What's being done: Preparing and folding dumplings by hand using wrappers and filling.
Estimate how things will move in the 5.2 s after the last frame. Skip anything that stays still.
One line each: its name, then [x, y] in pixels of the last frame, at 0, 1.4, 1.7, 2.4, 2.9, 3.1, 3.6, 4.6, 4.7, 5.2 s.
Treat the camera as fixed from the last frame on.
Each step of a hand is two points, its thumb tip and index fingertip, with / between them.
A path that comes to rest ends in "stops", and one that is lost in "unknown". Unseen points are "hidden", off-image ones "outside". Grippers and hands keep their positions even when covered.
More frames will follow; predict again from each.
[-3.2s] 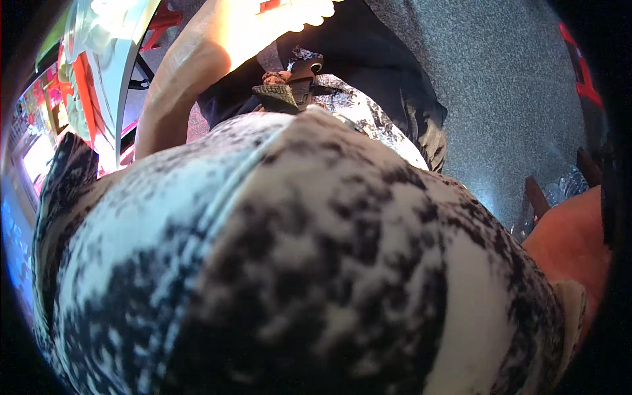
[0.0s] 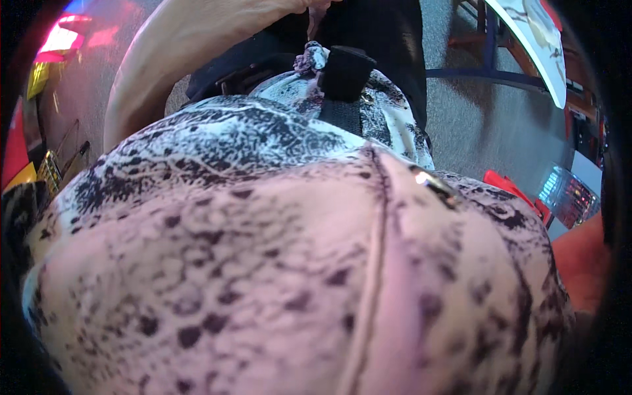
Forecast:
left hand: outside [362, 60]/[380, 49] [353, 40]/[374, 42] [404, 35]/[410, 34] [376, 22]/[387, 18] [398, 4]/[409, 3] [391, 5]/[396, 3] outside outside outside

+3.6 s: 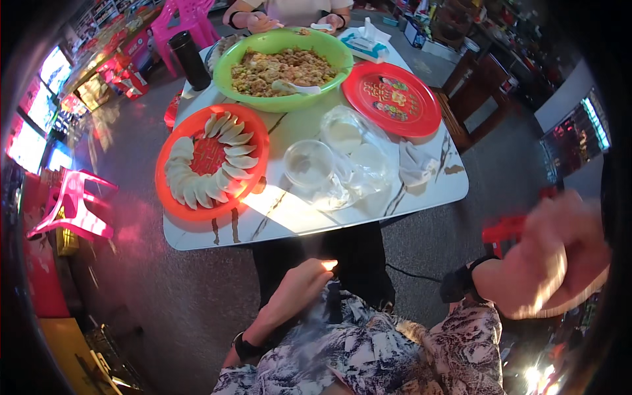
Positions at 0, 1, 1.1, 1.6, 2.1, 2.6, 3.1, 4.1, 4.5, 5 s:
round dumpling wrapper: [368, 161] [368, 161] [368, 161] [368, 161] [368, 161] [368, 161] [368, 161] [357, 153] [360, 152] [359, 145]
left hand: [329, 277]/[331, 265] [348, 239]/[354, 229] [350, 236]/[357, 225] [354, 238]/[360, 228] [361, 244]/[369, 230] [363, 245]/[371, 231] [377, 245]/[384, 231] [368, 198]/[376, 172] [362, 204]/[371, 183] [363, 207]/[369, 187]
right hand: [532, 218]/[565, 167] [341, 170]/[346, 154] [342, 172]/[347, 156] [344, 163]/[347, 157] [345, 159]/[345, 158] [346, 156]/[346, 155] [363, 152]/[362, 148] [363, 151]/[362, 144] [370, 153]/[367, 147] [377, 172]/[375, 163]

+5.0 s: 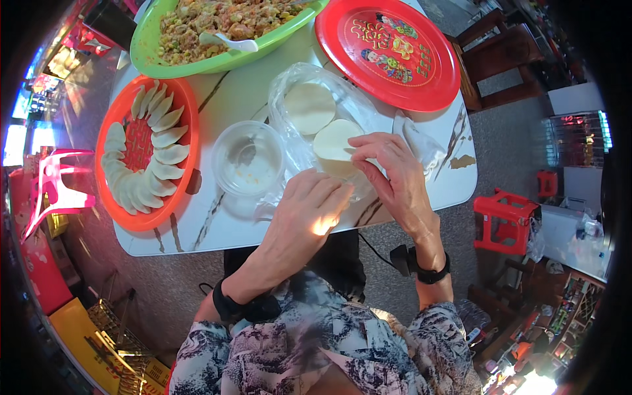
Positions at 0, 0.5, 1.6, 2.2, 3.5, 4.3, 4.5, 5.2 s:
round dumpling wrapper: [338, 141] [364, 150] [240, 221] [162, 249] [202, 186] [195, 185] [200, 182] [196, 187]
white plastic spoon: [229, 42] [229, 42] [229, 42] [229, 42] [193, 18] [179, 40] [186, 13] [177, 47]
left hand: [337, 212]/[349, 189] [336, 209]/[340, 189] [227, 211]/[245, 190] [141, 244]/[151, 218] [177, 176]/[193, 147] [171, 174]/[189, 147] [174, 172]/[192, 145] [171, 177]/[190, 151]
right hand: [364, 163]/[363, 153] [384, 144]/[380, 137] [250, 200]/[240, 183] [220, 182]/[201, 161] [214, 20]/[217, 20] [220, 35]/[216, 34] [216, 13]/[222, 13] [214, 41]/[218, 42]

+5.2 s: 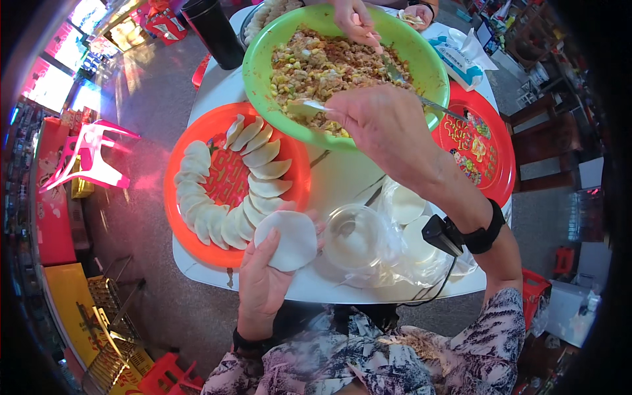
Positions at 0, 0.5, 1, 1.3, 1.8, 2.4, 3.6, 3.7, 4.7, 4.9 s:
round dumpling wrapper: [286, 240] [282, 240] [287, 235] [286, 235] [301, 208] [311, 203] [320, 217] [320, 217] [329, 219] [329, 224]
white plastic spoon: [311, 106] [316, 93] [320, 106] [329, 110] [349, 100] [361, 186] [362, 222] [361, 223] [359, 231] [365, 229]
left hand: [272, 230]/[288, 205] [268, 229]/[284, 204] [273, 224]/[289, 201] [271, 222]/[287, 199] [262, 193]/[299, 169] [262, 184]/[307, 162] [275, 203]/[313, 172] [275, 203]/[313, 172] [288, 204]/[328, 177] [289, 205]/[329, 178]
right hand: [344, 112]/[345, 112] [350, 108]/[353, 106] [352, 108]/[359, 110] [359, 111]/[360, 111] [383, 92]/[379, 101] [394, 210]/[389, 192] [397, 263]/[395, 242] [394, 266]/[391, 247] [395, 278]/[393, 259] [404, 285]/[403, 266]

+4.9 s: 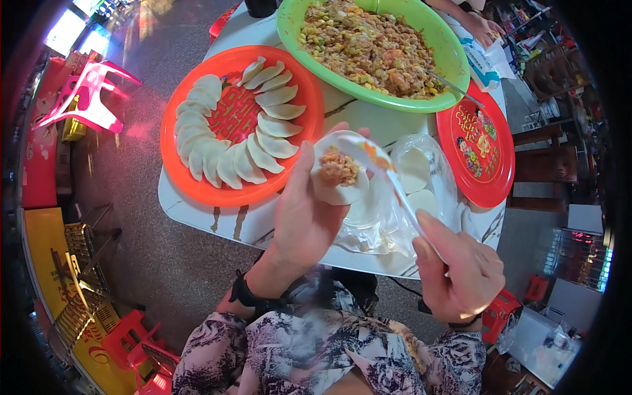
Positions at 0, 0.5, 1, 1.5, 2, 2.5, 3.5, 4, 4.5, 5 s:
round dumpling wrapper: [340, 170] [340, 167] [320, 163] [308, 156] [308, 155] [310, 142] [309, 146] [309, 156] [302, 157] [304, 177]
white plastic spoon: [386, 171] [377, 171] [396, 62] [343, 44] [339, 52] [351, 55] [362, 137] [339, 161] [391, 87] [388, 83]
left hand: [304, 141]/[347, 126] [297, 139]/[342, 125] [278, 136]/[326, 121] [268, 131]/[313, 115] [267, 129]/[312, 115] [266, 118]/[309, 105] [264, 124]/[308, 105] [268, 128]/[312, 108] [262, 131]/[307, 110] [277, 153]/[305, 133]
right hand: [414, 241]/[422, 213] [410, 231]/[417, 204] [418, 77]/[418, 71] [358, 52]/[361, 55] [358, 57]/[357, 58] [367, 51]/[364, 63] [389, 196]/[388, 165] [388, 211]/[381, 181] [436, 149]/[436, 127] [407, 111]/[408, 99]

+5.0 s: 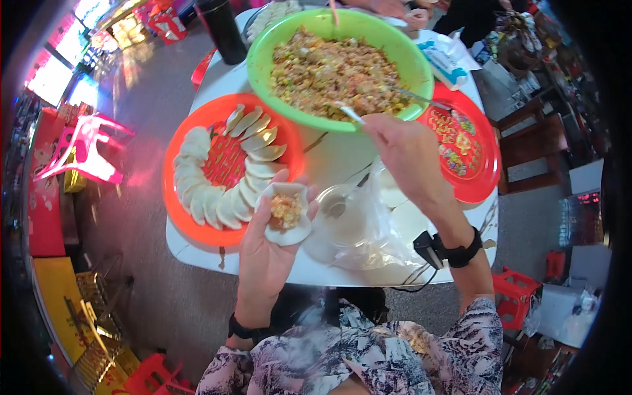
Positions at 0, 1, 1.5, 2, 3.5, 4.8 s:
round dumpling wrapper: [287, 213] [278, 249] [276, 248] [277, 247] [292, 258] [298, 264]
white plastic spoon: [349, 112] [363, 124] stops
left hand: [259, 197]/[282, 174] [238, 236]/[281, 205] [237, 232]/[276, 208] [237, 231]/[277, 210] [245, 243]/[288, 215] [256, 246]/[299, 224]
right hand: [371, 134]/[370, 122] [285, 284]/[273, 241] [288, 280]/[278, 246] [284, 277]/[273, 246] [310, 269]/[309, 245] [294, 270]/[289, 248]

